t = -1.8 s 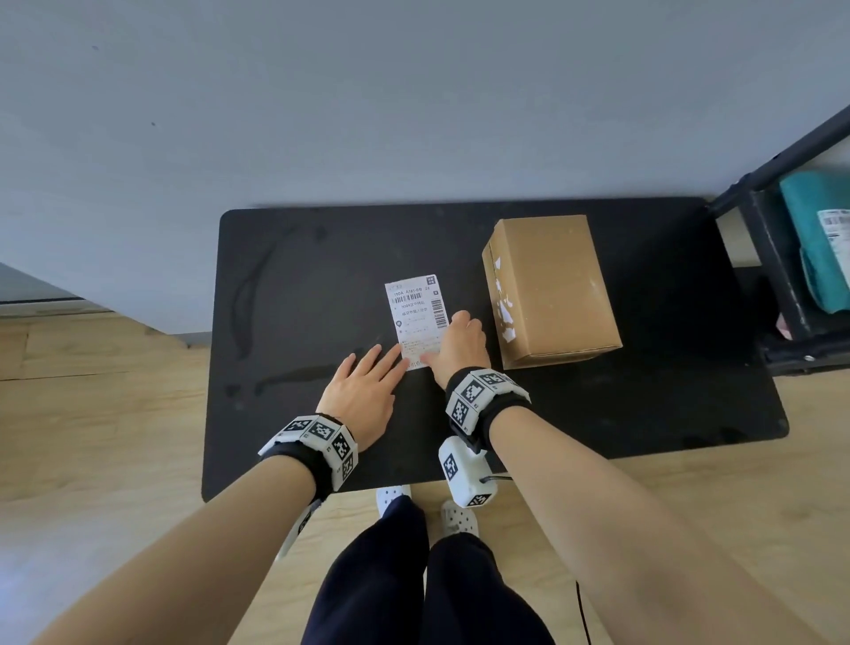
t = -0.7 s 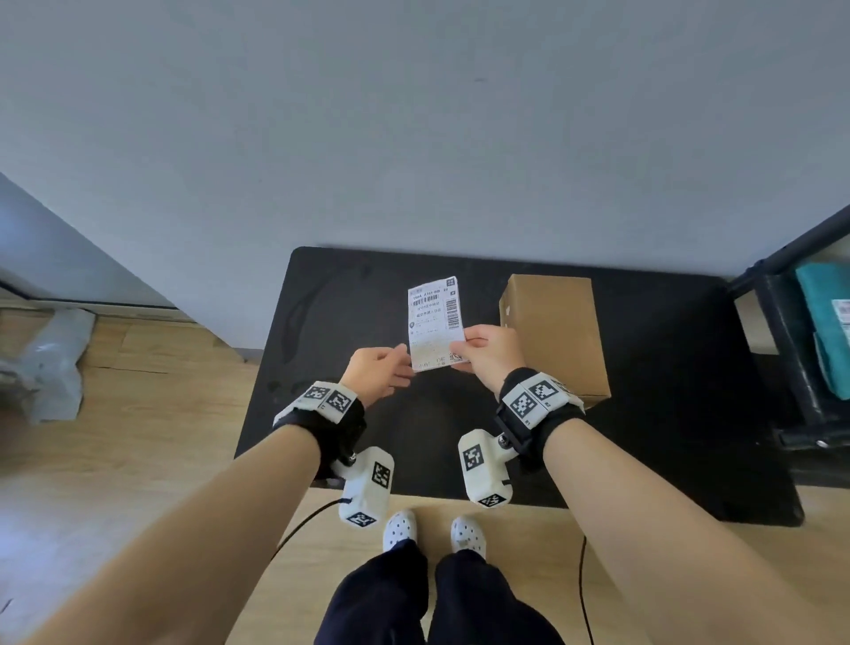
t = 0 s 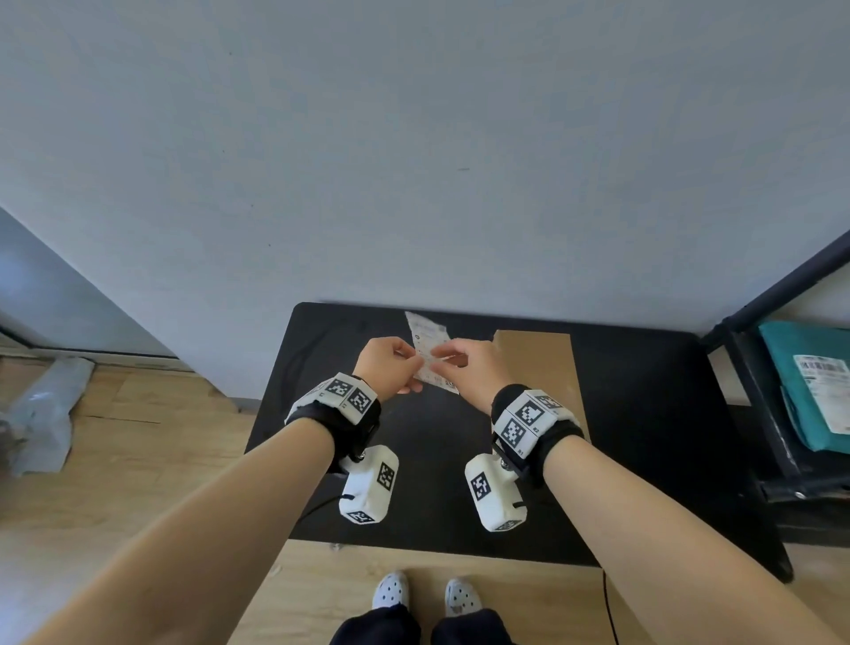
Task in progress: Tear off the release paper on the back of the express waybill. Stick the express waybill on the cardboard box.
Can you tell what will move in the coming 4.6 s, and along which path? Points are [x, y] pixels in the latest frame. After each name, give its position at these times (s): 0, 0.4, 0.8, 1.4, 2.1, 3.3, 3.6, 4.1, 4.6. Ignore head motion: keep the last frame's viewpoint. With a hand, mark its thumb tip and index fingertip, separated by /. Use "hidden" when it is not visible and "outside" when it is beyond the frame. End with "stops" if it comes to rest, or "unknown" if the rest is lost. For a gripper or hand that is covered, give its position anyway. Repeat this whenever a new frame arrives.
white printed express waybill: [430, 348] [438, 378] [448, 380] [454, 379] [447, 382] [540, 340] [521, 352] [461, 364] [454, 336]
blank white release paper: hidden hidden hidden hidden hidden [414, 398] [425, 409] [441, 414] [441, 414]
left hand: [419, 358]/[419, 362] [427, 345]/[429, 359] [445, 363]/[451, 358] [459, 359]/[455, 359] [439, 369]/[443, 370] [382, 402]/[388, 400] [390, 403]/[391, 399] [446, 323]/[443, 349] [426, 344]/[428, 352]
right hand: [434, 362]/[432, 350] [433, 358]/[427, 357] [445, 351]/[450, 349] [453, 351]/[453, 354] [462, 359]/[456, 358] [561, 326]/[556, 323] [545, 335]/[540, 333] [475, 345]/[472, 345] [447, 375]/[456, 365]

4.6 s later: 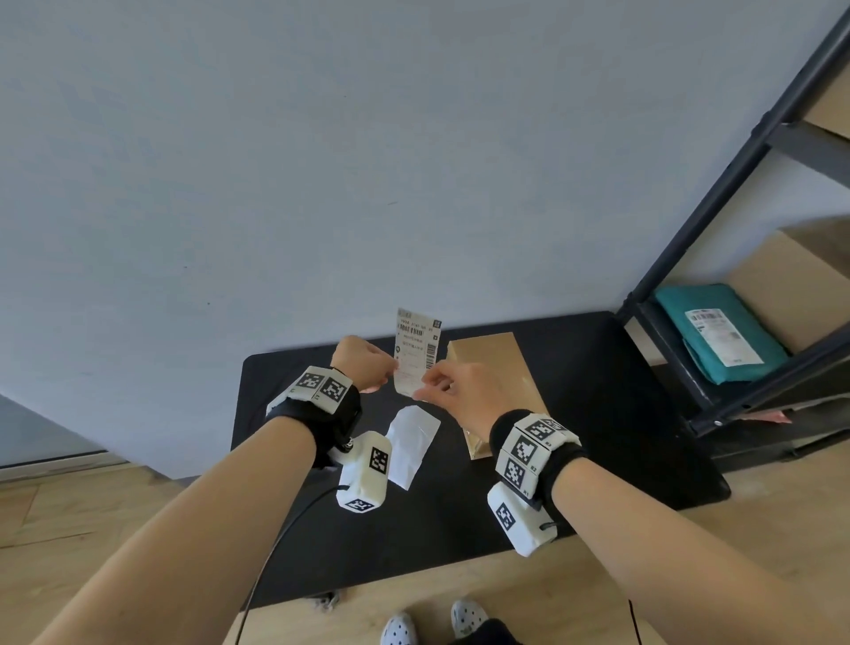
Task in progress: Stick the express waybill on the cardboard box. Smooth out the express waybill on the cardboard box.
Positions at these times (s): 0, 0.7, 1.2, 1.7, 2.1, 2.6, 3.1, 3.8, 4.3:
white printed express waybill: [416, 352] [498, 347] [500, 370] stops
left hand: [391, 365]/[395, 373] [489, 376]/[481, 368] [497, 392]/[474, 379] [496, 393]/[469, 384] [491, 400]/[467, 389] [480, 396]/[476, 385] [491, 452]/[477, 436] [490, 431]/[496, 401] [478, 436]/[493, 402]
right hand: [418, 388]/[424, 378] [526, 368]/[524, 366] [520, 394]/[528, 379] [519, 393]/[532, 379] [520, 393]/[529, 379] [519, 391]/[519, 378] [529, 440]/[508, 406] [513, 380]/[505, 356] [477, 358]/[467, 341]

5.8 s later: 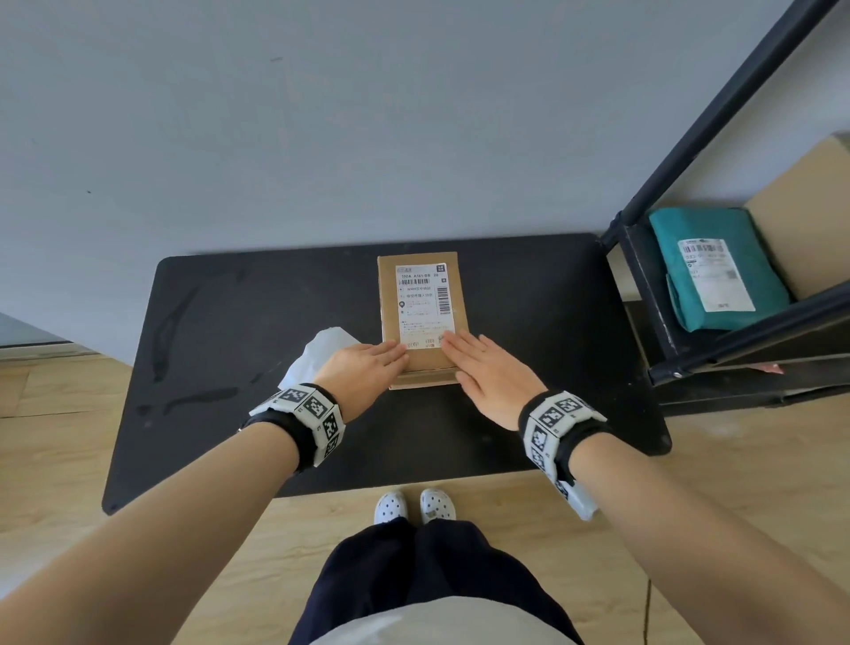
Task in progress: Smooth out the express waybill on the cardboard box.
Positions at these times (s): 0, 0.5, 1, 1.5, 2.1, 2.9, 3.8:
left hand: [387, 370]/[413, 345] [407, 356]/[413, 323] [409, 360]/[403, 269] [407, 362]/[399, 258] [407, 362]/[399, 258] [407, 361]/[419, 336] [387, 368]/[406, 331]
right hand: [456, 370]/[440, 333] [448, 345]/[441, 312] [447, 273]/[440, 252] [448, 272]/[443, 251] [449, 284]/[442, 263] [460, 359]/[451, 329] [461, 362]/[453, 332]

